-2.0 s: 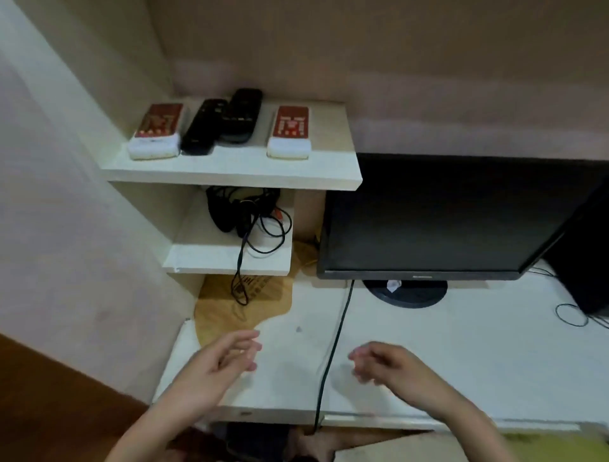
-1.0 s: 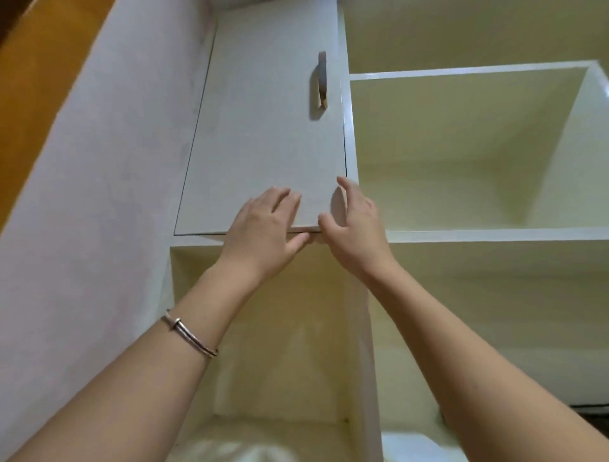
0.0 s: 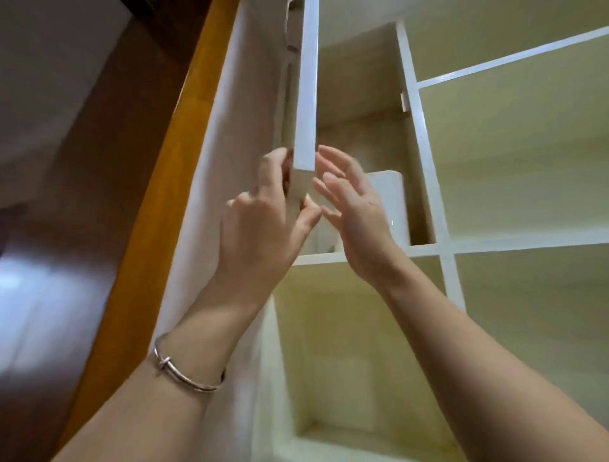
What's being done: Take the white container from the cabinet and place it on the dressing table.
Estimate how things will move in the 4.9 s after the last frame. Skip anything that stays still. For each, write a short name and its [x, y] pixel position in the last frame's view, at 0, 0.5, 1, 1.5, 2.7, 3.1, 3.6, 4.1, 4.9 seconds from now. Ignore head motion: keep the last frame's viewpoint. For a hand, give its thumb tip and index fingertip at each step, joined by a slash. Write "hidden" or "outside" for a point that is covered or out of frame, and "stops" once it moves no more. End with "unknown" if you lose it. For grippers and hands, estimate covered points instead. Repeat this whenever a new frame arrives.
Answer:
white cabinet door with metal handle: [299, 95] [236, 101] [246, 109] [246, 109] hidden hidden hidden hidden hidden
white plastic container: [385, 210] [385, 210] [385, 210] [367, 215] hidden hidden hidden hidden hidden
left hand: [322, 199]/[291, 150] [212, 192]/[163, 135] [294, 231]/[296, 199] [332, 221]/[346, 234] unknown
right hand: [321, 173]/[306, 150] [238, 218]/[241, 189] [325, 221]/[320, 202] [375, 216]/[393, 213] unknown

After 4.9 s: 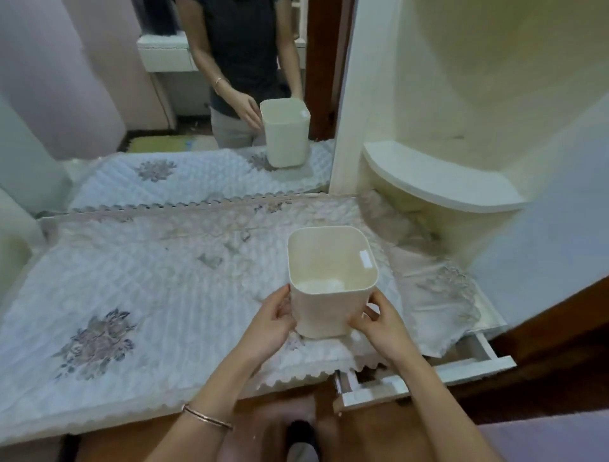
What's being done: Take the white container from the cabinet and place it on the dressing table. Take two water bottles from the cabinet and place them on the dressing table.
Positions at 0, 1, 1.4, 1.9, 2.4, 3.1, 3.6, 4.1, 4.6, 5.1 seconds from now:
white plastic container: [330, 283] [350, 239] [349, 239] [349, 244] hidden hidden hidden hidden hidden hidden
left hand: [296, 317]/[306, 283] [331, 264]/[320, 248] [320, 275]/[315, 250] [323, 346]/[337, 349] outside unknown
right hand: [348, 316]/[351, 286] [370, 268]/[373, 247] [374, 274]/[376, 251] outside outside unknown

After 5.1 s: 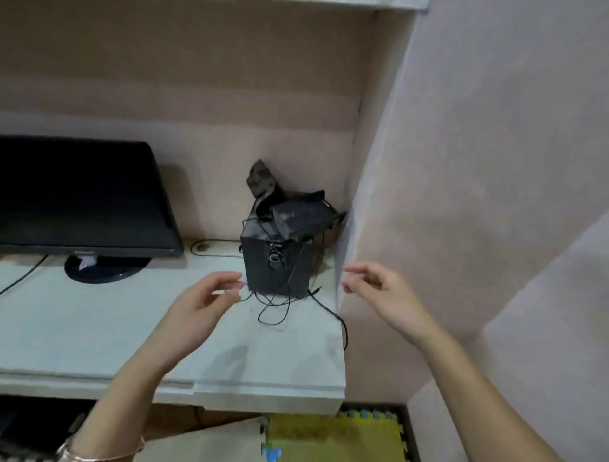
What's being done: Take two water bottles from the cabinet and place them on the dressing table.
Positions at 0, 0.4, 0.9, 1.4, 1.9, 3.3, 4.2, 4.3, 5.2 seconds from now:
left hand: [237, 290]/[249, 279] outside unknown
right hand: [346, 279]/[339, 270] outside unknown

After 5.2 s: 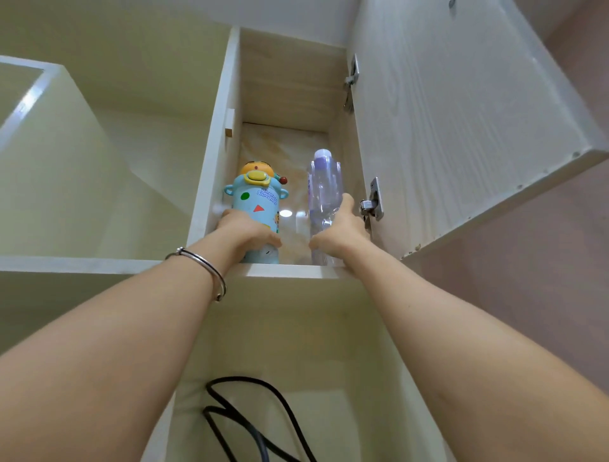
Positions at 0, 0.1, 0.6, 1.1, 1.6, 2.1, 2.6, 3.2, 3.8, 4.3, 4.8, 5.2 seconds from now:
blue cartoon character water bottle: [256, 212] [257, 208] [198, 111] hidden hidden hidden hidden hidden hidden hidden hidden hidden
clear plastic water bottle: [325, 205] [324, 199] [308, 146] hidden hidden hidden hidden hidden hidden hidden hidden hidden
left hand: [297, 246]/[252, 225] [296, 237]/[256, 223] [257, 161]/[200, 138] unknown
right hand: [319, 240]/[343, 198] [312, 235]/[340, 190] [271, 180]/[327, 132] unknown

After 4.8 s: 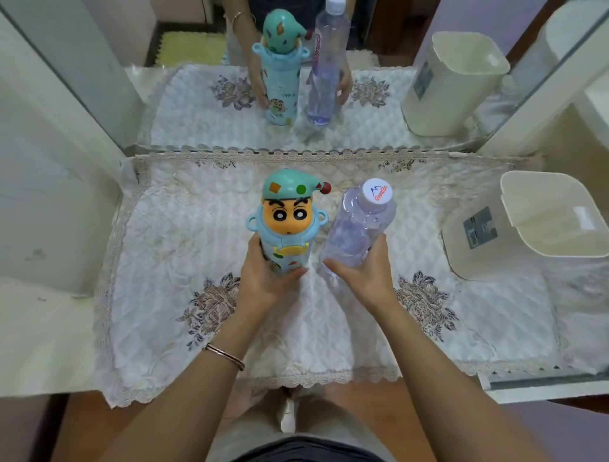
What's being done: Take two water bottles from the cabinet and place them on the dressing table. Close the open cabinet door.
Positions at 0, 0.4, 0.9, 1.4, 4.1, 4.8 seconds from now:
left hand: [304, 268]/[274, 238] [311, 261]/[276, 232] [313, 266]/[282, 227] [266, 306]/[270, 293] unknown
right hand: [322, 260]/[354, 235] [324, 260]/[357, 236] [325, 266]/[361, 234] [372, 352]/[379, 341] unknown

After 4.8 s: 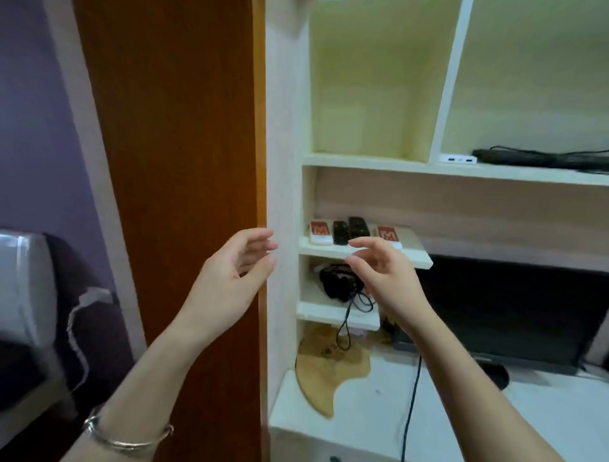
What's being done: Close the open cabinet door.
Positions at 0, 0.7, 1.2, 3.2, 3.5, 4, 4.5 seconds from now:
left hand: [275, 251]/[278, 225] outside outside outside outside outside outside
right hand: [350, 257]/[345, 244] outside outside unknown

